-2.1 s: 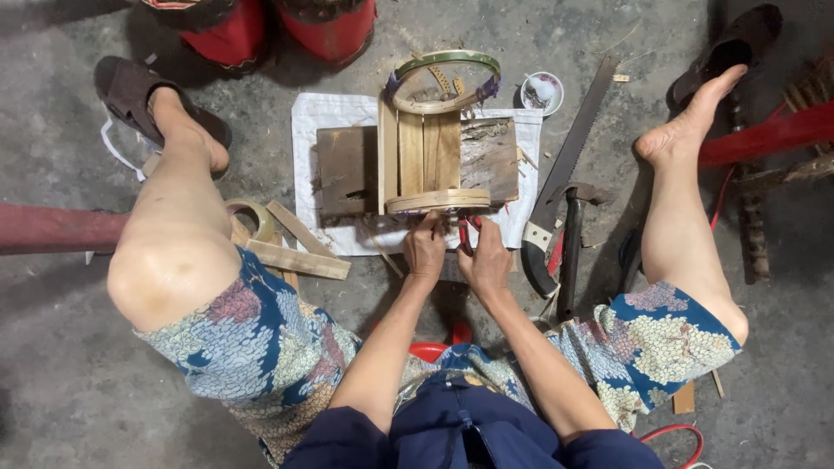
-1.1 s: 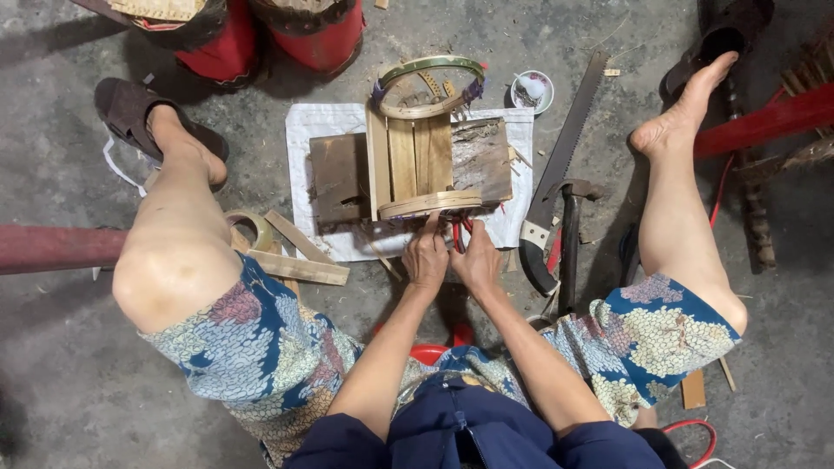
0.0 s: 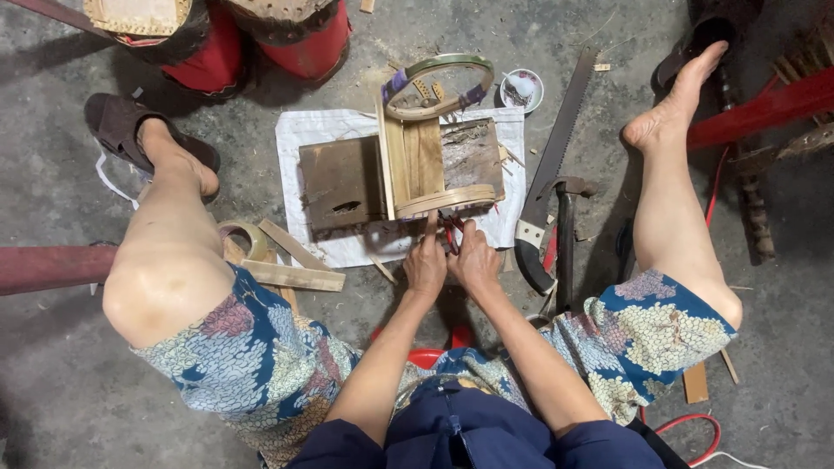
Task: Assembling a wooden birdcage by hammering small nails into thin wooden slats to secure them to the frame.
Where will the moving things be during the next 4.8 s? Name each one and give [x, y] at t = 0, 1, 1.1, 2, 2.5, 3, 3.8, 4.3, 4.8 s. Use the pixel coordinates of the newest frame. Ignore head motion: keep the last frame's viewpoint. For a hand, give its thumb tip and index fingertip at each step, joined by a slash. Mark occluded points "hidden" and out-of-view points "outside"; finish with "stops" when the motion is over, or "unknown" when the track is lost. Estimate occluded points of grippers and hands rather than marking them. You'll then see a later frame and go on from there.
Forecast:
wooden slat frame with bamboo hoops: [422, 146] [418, 145] [417, 146] [413, 146] [412, 145] [415, 147] [413, 146] [405, 130] [398, 129]
red-handled pliers: [452, 234] [454, 235] [453, 237] [447, 238] [448, 234] [451, 236] [453, 237] [484, 242] [474, 240]
left hand: [439, 246]/[436, 214] [419, 215]/[407, 215] [420, 215]/[405, 213] [418, 210]/[402, 214] [419, 211]/[402, 213] [416, 209]/[397, 211] [416, 213]/[406, 215] [410, 196]/[402, 201] [414, 195]/[397, 195]
right hand: [455, 251]/[466, 235] [454, 251]/[465, 234] [454, 255]/[465, 237] [453, 254]/[462, 234] [455, 256]/[464, 233] [453, 249]/[464, 233] [450, 266]/[466, 253] [468, 270]/[486, 256] [458, 266]/[478, 252]

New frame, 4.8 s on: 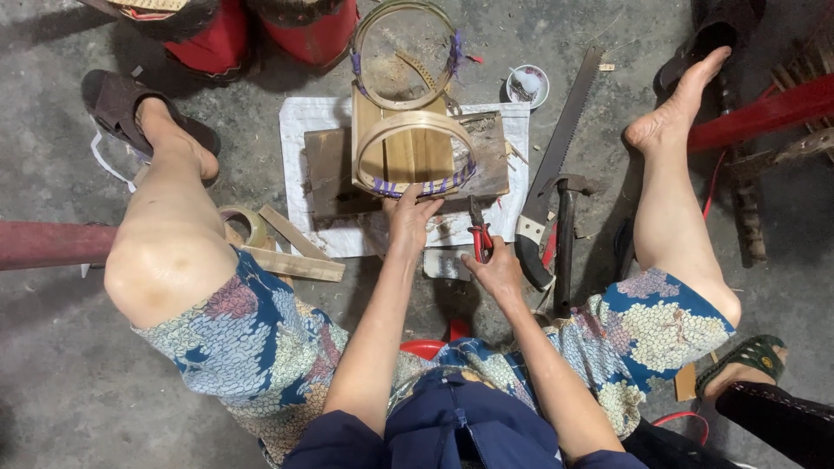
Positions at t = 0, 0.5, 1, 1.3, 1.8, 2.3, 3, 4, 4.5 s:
wooden slat frame with bamboo hoops: [408, 117] [403, 119] [431, 101] [463, 110] [471, 129] [476, 128] [487, 124] [499, 126] [480, 136]
red-handled pliers: [480, 232] [450, 253] [473, 270] stops
left hand: [421, 185]/[403, 185] [417, 183]/[395, 171] [413, 194]/[399, 161] [430, 202]/[409, 152] [446, 188]/[437, 162] [462, 184]/[448, 158] [470, 177]/[449, 154] [465, 184]/[443, 149] [453, 184]/[443, 177]
right hand: [463, 258]/[483, 245] [453, 275]/[465, 258] [468, 229]/[480, 211] [578, 155]/[601, 77] [537, 98]/[559, 60] [562, 90]/[570, 76] [570, 49]/[589, 33] [557, 60]/[568, 53] [559, 50]/[572, 47]

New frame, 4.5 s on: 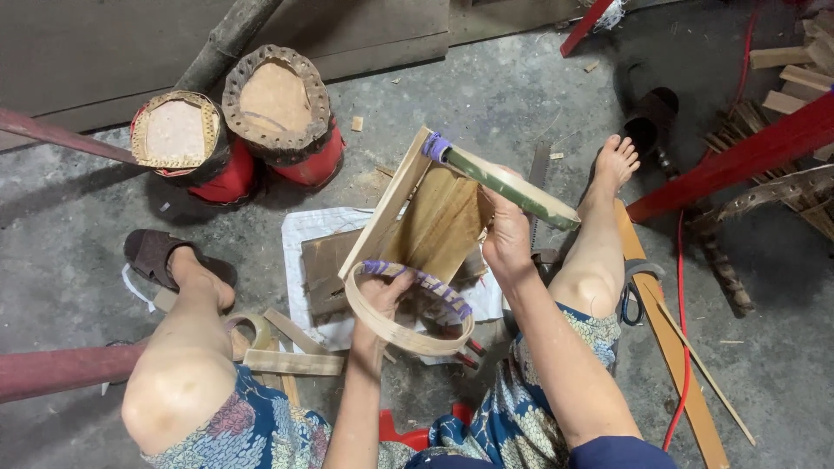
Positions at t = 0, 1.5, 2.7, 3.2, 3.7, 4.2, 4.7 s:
wooden slat frame with bamboo hoops: [433, 234] [446, 282] [416, 222] [411, 231] [422, 239] [415, 244] [397, 253]
left hand: [417, 275]/[411, 269] [428, 273]/[413, 258] [381, 267]/[373, 257] [366, 271]/[361, 263] [367, 286]/[375, 279] [430, 279]/[425, 275] [410, 317]/[391, 302]
right hand: [478, 167]/[492, 161] [446, 225]/[445, 213] [465, 211]/[474, 198] [464, 240]/[472, 232] [456, 266]/[467, 259] [445, 277]/[457, 267] [427, 324]/[425, 318]

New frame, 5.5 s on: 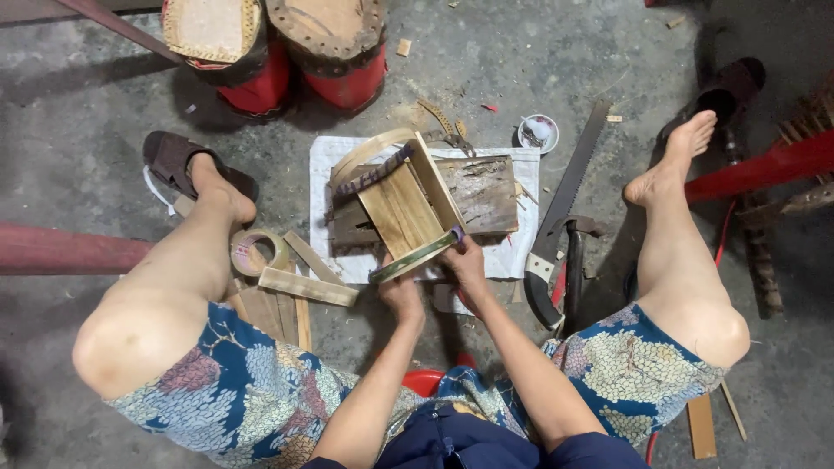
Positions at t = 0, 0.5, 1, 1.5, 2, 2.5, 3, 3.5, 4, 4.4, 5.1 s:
wooden slat frame with bamboo hoops: [403, 208] [436, 187] [448, 168] [447, 170] [448, 169] [448, 171] [449, 181] [453, 176] [453, 177] [451, 179] [446, 169]
left hand: [407, 259]/[388, 251] [428, 239]/[407, 223] [422, 225]/[416, 229] [421, 229]/[419, 230] [422, 230]/[422, 230] [424, 232]/[422, 233] [427, 230]/[401, 226] [429, 218]/[421, 219] [428, 216]/[420, 215] [427, 226]/[412, 228] [421, 230]/[423, 236]
right hand: [432, 242]/[440, 235] [458, 242]/[460, 227] [464, 220]/[466, 223] [467, 224]/[468, 225] [461, 225]/[464, 227] [540, 204]/[540, 200] [538, 144]/[540, 145] [533, 145]/[531, 144] [532, 145]/[532, 145] [532, 131]/[532, 120] [507, 224]/[515, 218]

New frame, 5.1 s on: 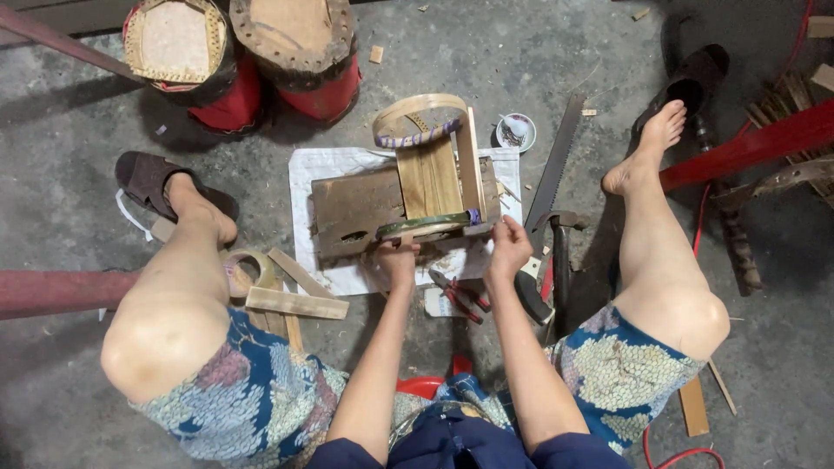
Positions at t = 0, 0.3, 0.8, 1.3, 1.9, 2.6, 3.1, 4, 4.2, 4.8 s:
red-handled pliers: [457, 294] [457, 294] [457, 294] [457, 294] [457, 294] [457, 294] [457, 294] [456, 292] [455, 292] [477, 280]
left hand: [412, 236]/[413, 242] [410, 241]/[417, 249] [410, 240]/[417, 248] [411, 239]/[418, 249] [414, 230]/[414, 241] [410, 241]/[417, 246] [429, 244]/[425, 237] [426, 232]/[427, 240] stops
right hand: [497, 223]/[504, 217] [445, 234]/[444, 230] [436, 235]/[437, 235] [438, 236]/[437, 232] [440, 239]/[438, 237] [438, 242]/[437, 244] [435, 240]/[432, 233] [461, 272]/[462, 260] [456, 307]/[461, 274] [471, 312]/[471, 292]

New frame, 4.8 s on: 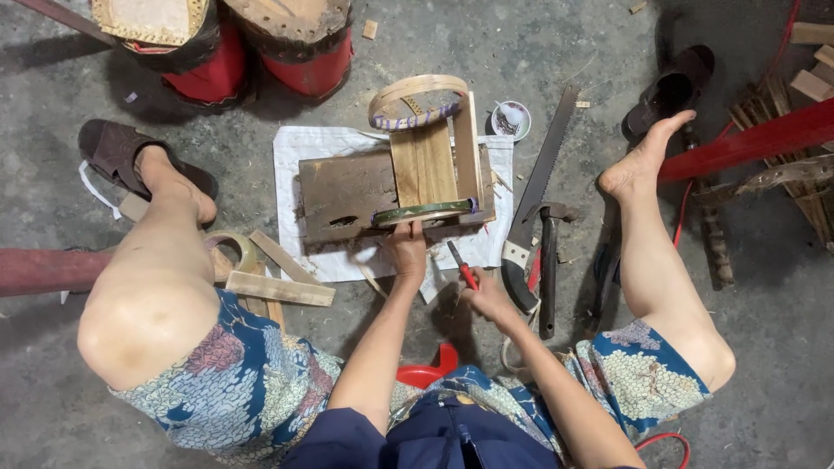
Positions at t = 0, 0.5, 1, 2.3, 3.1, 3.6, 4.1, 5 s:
red-handled pliers: [465, 271] [435, 243] [436, 228] [433, 229] [445, 236] [435, 233] [439, 229] [448, 247]
left hand: [418, 219]/[418, 231] [412, 224]/[415, 232] [413, 220]/[416, 225] [412, 222]/[415, 233] [392, 216]/[390, 224] [392, 219]/[388, 221] [389, 217]/[390, 223] [419, 220]/[397, 218]
right hand: [460, 303]/[460, 283] [435, 257]/[444, 234] [434, 248]/[446, 230] [435, 246]/[446, 226] [444, 235]/[452, 227] [436, 249]/[447, 233] [436, 246]/[449, 233] [444, 267]/[450, 254]

